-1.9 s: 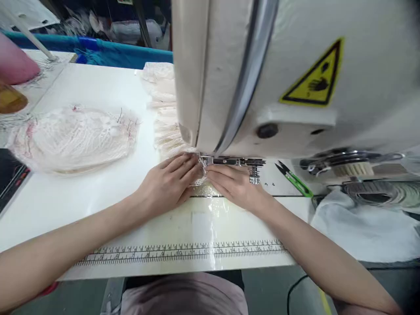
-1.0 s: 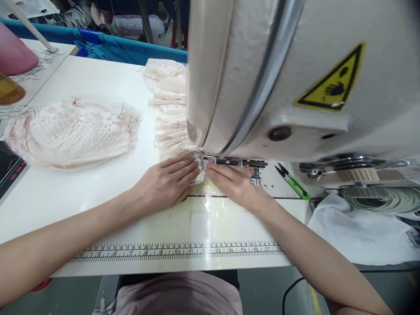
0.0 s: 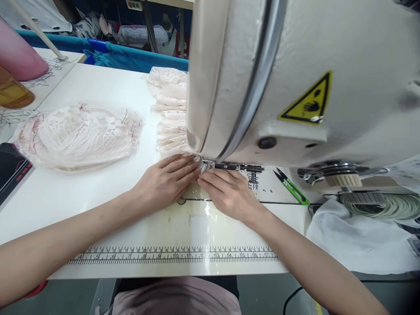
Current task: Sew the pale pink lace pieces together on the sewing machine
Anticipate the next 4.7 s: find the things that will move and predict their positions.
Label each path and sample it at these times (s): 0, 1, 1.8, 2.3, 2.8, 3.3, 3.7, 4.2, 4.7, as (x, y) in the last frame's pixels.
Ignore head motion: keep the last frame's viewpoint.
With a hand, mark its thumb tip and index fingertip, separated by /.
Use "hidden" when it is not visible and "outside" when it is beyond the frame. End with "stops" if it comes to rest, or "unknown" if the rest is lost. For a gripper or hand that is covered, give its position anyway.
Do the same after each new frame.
pale pink lace piece: (192, 161) (193, 161) (189, 156) (186, 154) (183, 153) (188, 151) (192, 150) stops
pale pink lace piece: (79, 135) (79, 135) (79, 135) (79, 135) (79, 135) (79, 135) (81, 136) (190, 222) (197, 206)
bunch of gathered pink lace pieces: (171, 107) (171, 107) (171, 107) (171, 107) (171, 107) (172, 102) (173, 97) (173, 97) hidden
left hand: (190, 180)/(203, 173) (192, 182)/(203, 171) (197, 184)/(204, 169) (195, 181)/(201, 166) (195, 180)/(200, 163) unknown
right hand: (211, 183)/(201, 182) (217, 179)/(207, 177) (218, 175)/(207, 172) (219, 178)/(203, 172) (221, 175)/(209, 168) (229, 174)/(215, 169) (225, 174)/(212, 170) (225, 174)/(211, 166) (221, 180)/(208, 182)

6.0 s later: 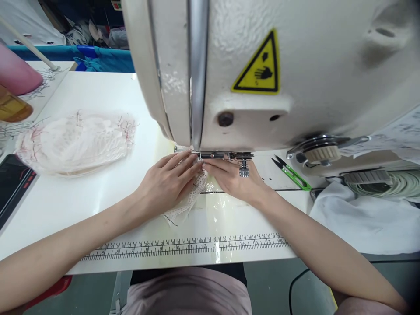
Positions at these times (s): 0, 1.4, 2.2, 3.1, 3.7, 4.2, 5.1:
pale pink lace piece: (190, 186) (190, 171) (191, 171) (187, 170) (186, 168) (189, 167) (189, 165)
left hand: (196, 178)/(203, 163) (186, 172)/(197, 169) (185, 176)/(201, 164) (181, 174)/(198, 168) (181, 172)/(194, 163) (185, 175)/(193, 162) (192, 175)/(197, 163)

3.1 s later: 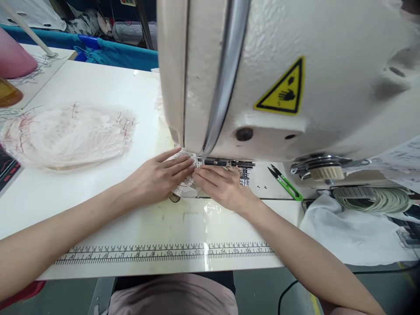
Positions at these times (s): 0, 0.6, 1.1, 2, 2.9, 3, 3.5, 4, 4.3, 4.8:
left hand: (179, 177)/(196, 172) (179, 174)/(193, 167) (183, 178)/(191, 165) (190, 178)/(196, 167) (185, 179)/(187, 177) (187, 182)/(184, 181) (186, 186)/(185, 186) (183, 191)/(182, 197) (186, 190)/(195, 173) (185, 186)/(196, 170)

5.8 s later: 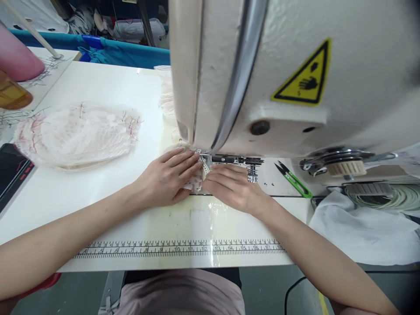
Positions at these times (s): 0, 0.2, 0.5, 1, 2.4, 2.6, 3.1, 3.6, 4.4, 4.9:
pale pink lace piece: (196, 170) (196, 169) (196, 169) (188, 158) (183, 150) (182, 150) (180, 148) (180, 144) (178, 144) (176, 148)
left hand: (191, 184)/(201, 165) (192, 184)/(201, 165) (193, 185)/(204, 165) (192, 181)/(198, 176) (192, 176)/(204, 166) (192, 176)/(203, 164) (192, 173)/(199, 165) (193, 175)/(201, 164) (193, 175)/(199, 160) (110, 131)/(112, 135)
right hand: (211, 185)/(203, 187) (215, 180)/(207, 184) (215, 178)/(208, 177) (210, 181)/(201, 182) (210, 168)/(205, 169) (210, 167)/(206, 167) (210, 170)/(205, 163) (208, 176)/(205, 165) (213, 172)/(207, 163) (216, 171)/(211, 164)

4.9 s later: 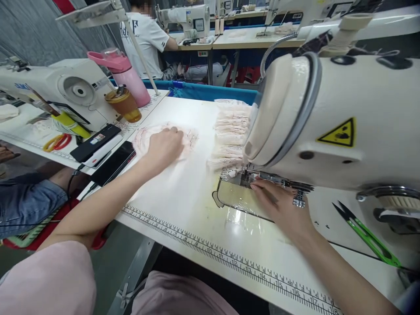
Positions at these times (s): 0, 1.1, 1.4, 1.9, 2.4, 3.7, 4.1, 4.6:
pale pink lace piece: (165, 142) (226, 201) (239, 210) (237, 204) (237, 200) (242, 191) (240, 189) (244, 192)
left hand: (183, 142)/(182, 144) (214, 178)/(217, 177) (238, 222)/(249, 198) (236, 213)/(248, 187) (244, 206)/(249, 183) (244, 222)/(247, 202) (224, 204)/(229, 203) (239, 199)/(240, 204)
right hand: (258, 190)/(254, 183) (262, 186)/(253, 181) (259, 194)/(244, 191) (264, 194)/(249, 189) (256, 187)/(248, 181) (261, 198)/(251, 202) (259, 208)/(248, 205) (251, 204)/(246, 200)

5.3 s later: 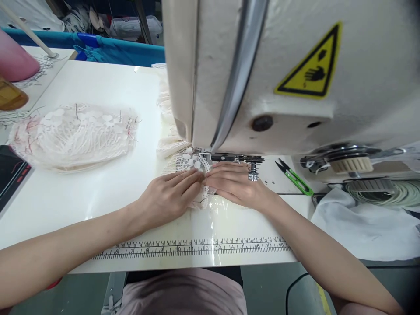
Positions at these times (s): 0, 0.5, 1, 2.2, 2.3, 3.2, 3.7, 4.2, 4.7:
pale pink lace piece: (196, 175) (196, 173) (190, 171) (192, 169) (193, 169) (190, 164) stops
left hand: (194, 189)/(204, 184) (194, 187)/(204, 181) (185, 180)/(193, 177) (194, 185)/(204, 168) (195, 184)/(204, 168) (188, 180)/(198, 168) (189, 181)/(200, 166) (195, 182)/(200, 164) (198, 179)/(198, 164)
right hand: (213, 185)/(205, 185) (213, 184)/(206, 183) (205, 184)/(196, 184) (215, 174)/(206, 171) (216, 173)/(207, 170) (211, 175)/(199, 174) (206, 180)/(195, 181) (209, 177)/(199, 177) (213, 172)/(205, 172)

